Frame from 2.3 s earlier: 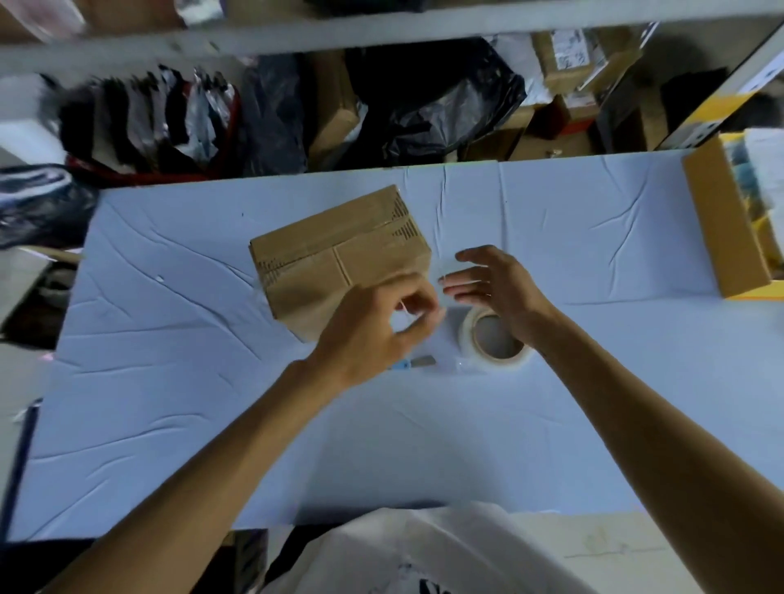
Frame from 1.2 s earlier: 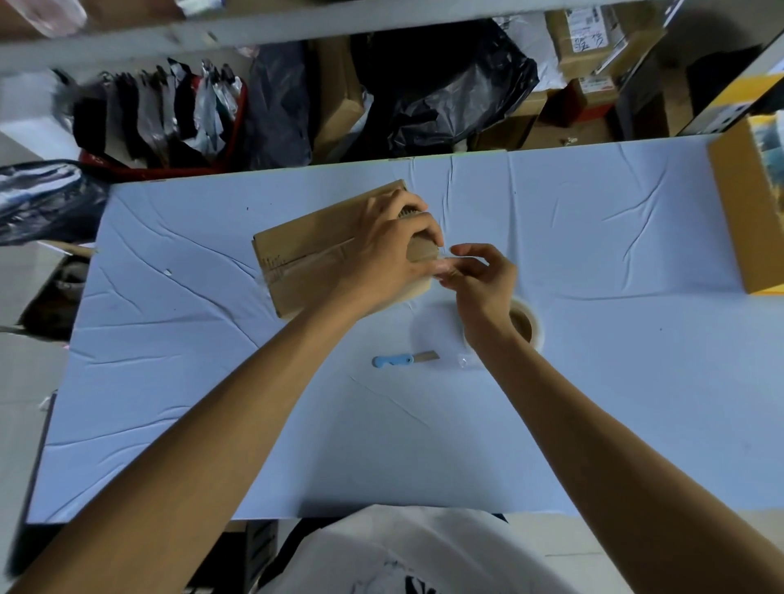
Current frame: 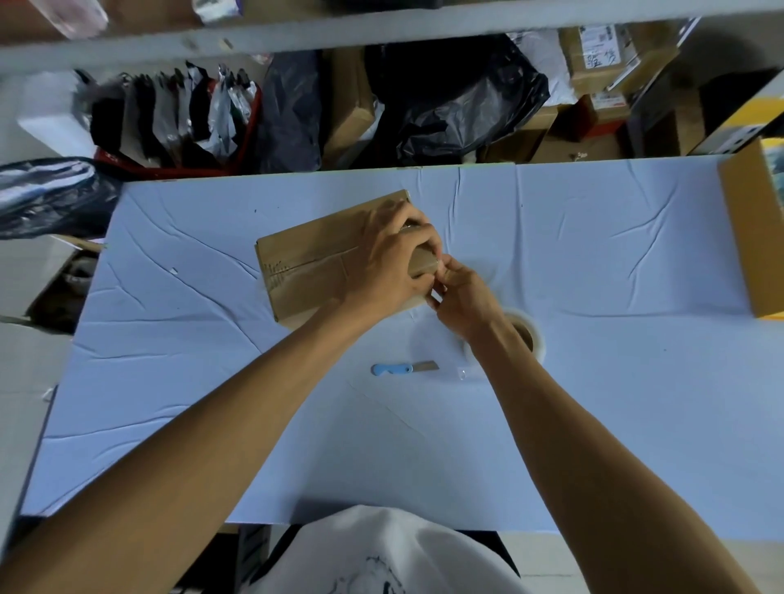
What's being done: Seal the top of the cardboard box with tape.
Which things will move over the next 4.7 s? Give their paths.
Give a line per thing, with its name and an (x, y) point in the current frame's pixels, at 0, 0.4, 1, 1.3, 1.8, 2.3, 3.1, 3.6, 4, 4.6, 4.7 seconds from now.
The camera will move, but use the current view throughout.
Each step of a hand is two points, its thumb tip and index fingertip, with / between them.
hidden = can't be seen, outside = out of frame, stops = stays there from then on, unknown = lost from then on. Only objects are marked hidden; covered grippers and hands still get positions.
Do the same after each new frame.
brown cardboard box: (344, 260) (344, 261) (341, 261) (342, 264) (340, 270) (346, 274) (337, 261) (351, 258) (323, 267) (322, 276) (323, 277)
left hand: (430, 275)/(433, 260) (432, 275)/(436, 261) (426, 274)/(425, 259) (416, 286)/(428, 263) (418, 293)/(422, 199) (396, 276)/(398, 190) (362, 236)/(370, 175) (361, 233)/(340, 173) (392, 295)/(379, 223) (407, 253)/(424, 243) (406, 254)/(418, 255)
right hand: (430, 269)/(428, 260) (432, 278)/(427, 264) (430, 278)/(425, 263) (423, 277)/(424, 274) (433, 279)/(433, 287) (408, 251)/(417, 262) (374, 301)/(381, 229) (395, 304)/(394, 242) (399, 265)/(406, 235) (412, 276)/(411, 256) (411, 273)/(414, 262)

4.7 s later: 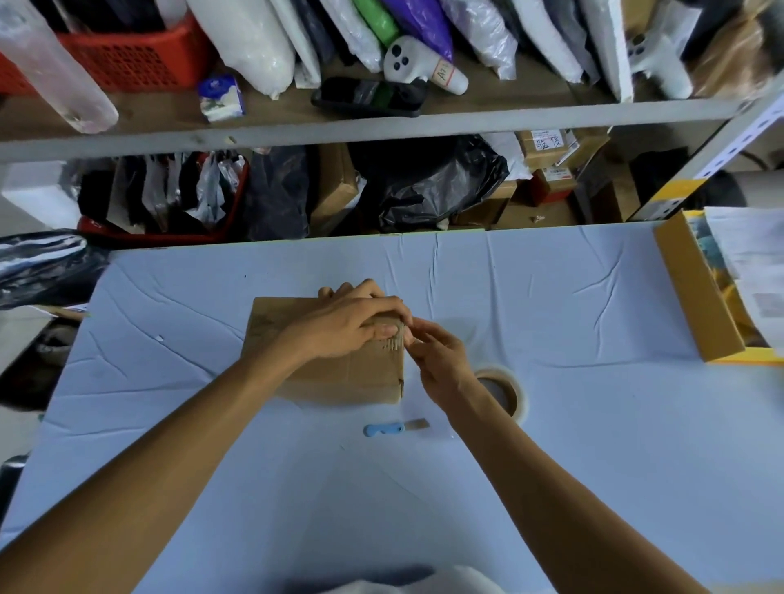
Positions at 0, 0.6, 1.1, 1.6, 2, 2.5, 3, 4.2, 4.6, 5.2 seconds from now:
roll of clear tape: (492, 397) (492, 397) (487, 400) (473, 300) (461, 285) (456, 289) (445, 273) (471, 313) (487, 356) (462, 349)
left hand: (398, 323)/(409, 323) (395, 326)/(405, 344) (399, 317)/(413, 327) (451, 319)/(438, 262) (439, 257)/(433, 264) (405, 258)/(405, 275) (374, 224)/(408, 222) (390, 273)/(394, 261) (400, 278)/(397, 263) (425, 282)/(438, 287)
right hand: (402, 338)/(403, 326) (469, 377)/(460, 368) (493, 442)/(488, 414) (467, 323)/(463, 301) (462, 296)/(461, 277) (442, 302)/(444, 288) (439, 286)/(434, 258) (453, 292)/(460, 298) (446, 318)/(493, 345) (446, 339)/(466, 353)

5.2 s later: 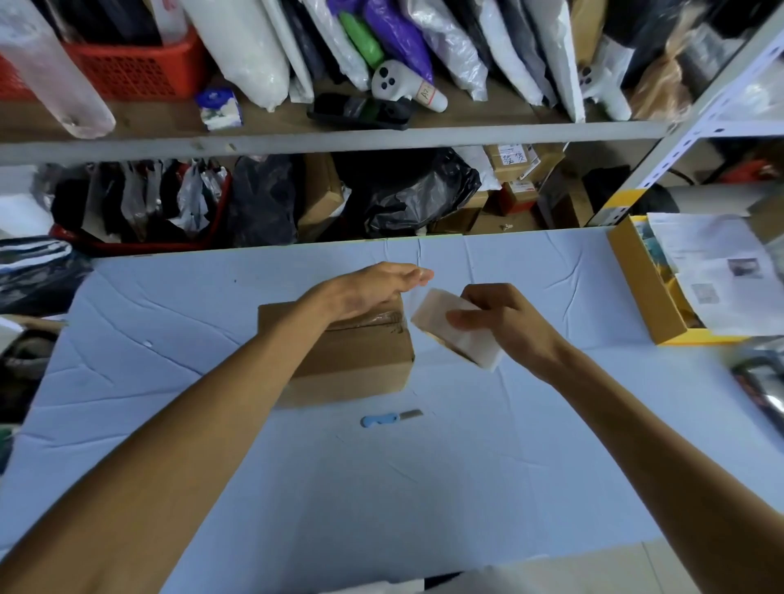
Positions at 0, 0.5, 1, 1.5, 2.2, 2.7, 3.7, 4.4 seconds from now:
roll of clear tape: (458, 328) (466, 314) (488, 401) (467, 431) (421, 431) (415, 431) stops
left hand: (422, 272)/(432, 278) (417, 275)/(416, 272) (404, 289)/(409, 268) (402, 279)/(402, 249) (401, 289)/(408, 265) (398, 294)/(405, 269) (397, 289)/(403, 270) (398, 287)/(391, 280)
right hand: (449, 314)/(464, 329) (461, 293)/(469, 315) (447, 341)/(495, 361) (438, 356)/(473, 386) (419, 355)/(439, 394) (415, 357)/(435, 399) (411, 353)/(432, 395) (408, 356)/(429, 395)

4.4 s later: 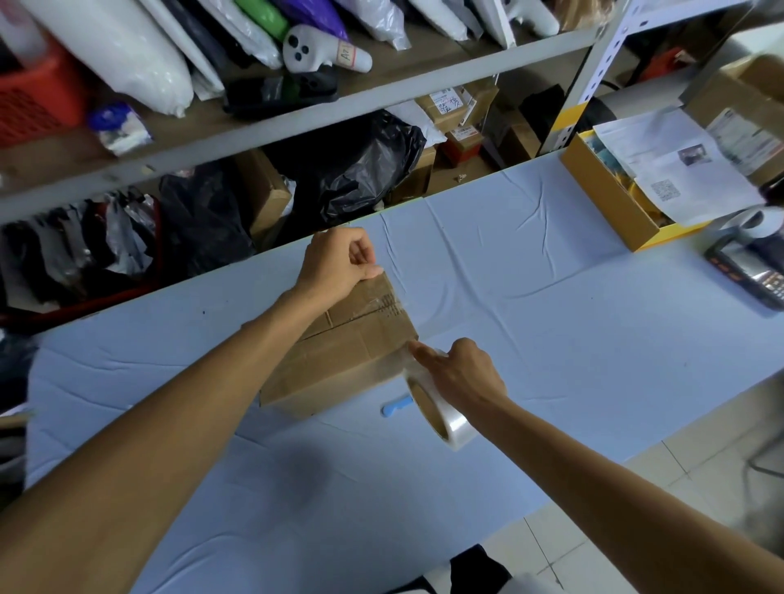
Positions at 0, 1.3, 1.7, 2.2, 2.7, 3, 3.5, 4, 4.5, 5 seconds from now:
brown cardboard box: (334, 344) (333, 349) (333, 352) (334, 356) (332, 352) (329, 335) (332, 320) stops
roll of clear tape: (441, 402) (448, 407) (444, 416) (449, 407) (448, 391) (440, 371) (448, 347) (449, 352) (475, 374) (480, 388)
left hand: (380, 269)/(371, 264) (382, 267)/(393, 283) (408, 285)/(396, 287) (404, 299)/(405, 302) (415, 322)/(418, 309) (400, 331)/(411, 290) (404, 269)/(416, 275) (412, 277)/(418, 284) stops
right hand: (413, 336)/(445, 368) (421, 337)/(453, 369) (418, 342)/(449, 373) (417, 337)/(447, 368) (413, 328)/(446, 356) (415, 310)/(439, 344) (423, 310)/(448, 330) (427, 322)/(440, 324) (444, 333)/(444, 342) (457, 352)/(448, 353)

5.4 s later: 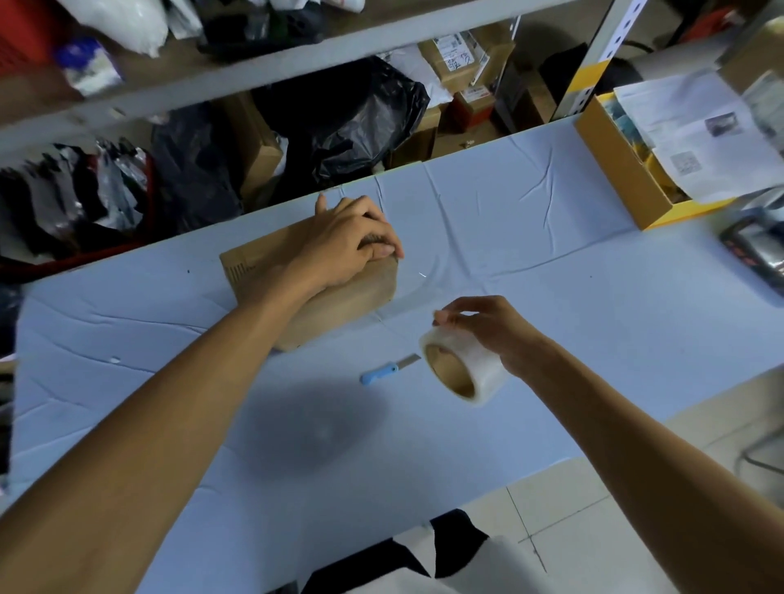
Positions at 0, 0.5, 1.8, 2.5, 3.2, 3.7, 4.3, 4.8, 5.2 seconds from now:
brown cardboard box: (311, 279) (309, 271) (309, 274) (314, 271) (316, 259) (317, 259) (315, 261) stops
roll of clear tape: (463, 364) (462, 366) (464, 370) (462, 363) (488, 359) (507, 362) (493, 347) (474, 324) (470, 329)
small blue-handled knife: (390, 369) (390, 369) (377, 282) (390, 290) (385, 298) (391, 289) (388, 291) (379, 323) (374, 354)
left hand: (395, 240)/(402, 248) (391, 246)/(398, 248) (394, 279)/(383, 284) (405, 287)/(391, 292) (401, 302)/(393, 301) (406, 294)/(396, 287) (406, 294)/(395, 286) (405, 322)/(394, 323) (382, 355)/(370, 353)
right hand: (431, 315)/(435, 320) (426, 314)/(435, 320) (420, 320)/(428, 323) (417, 315)/(425, 319) (446, 311)/(453, 315) (465, 328)/(472, 324) (457, 335)/(472, 309) (460, 342)/(460, 306) (426, 280)/(433, 292)

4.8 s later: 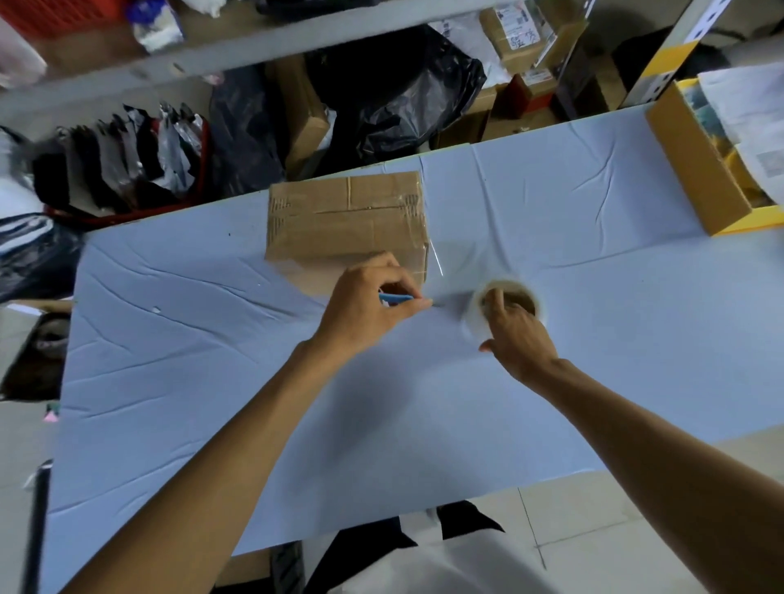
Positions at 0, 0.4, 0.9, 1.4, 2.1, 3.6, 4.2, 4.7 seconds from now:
small blue-handled knife: (404, 299) (397, 334) (384, 346) stops
left hand: (431, 301)/(420, 301) (405, 336)/(394, 333) (414, 224)/(390, 213) (426, 251)/(421, 195) (424, 261)/(418, 201) (423, 252)/(418, 206) (419, 257)/(415, 207) (309, 225)/(255, 199)
right hand: (488, 332)/(492, 295) (459, 263)/(465, 276) (445, 255)/(440, 251) (425, 262)/(434, 254) (436, 262)/(428, 259) (409, 238)/(407, 245) (407, 239)/(406, 250) (402, 238)/(420, 241)

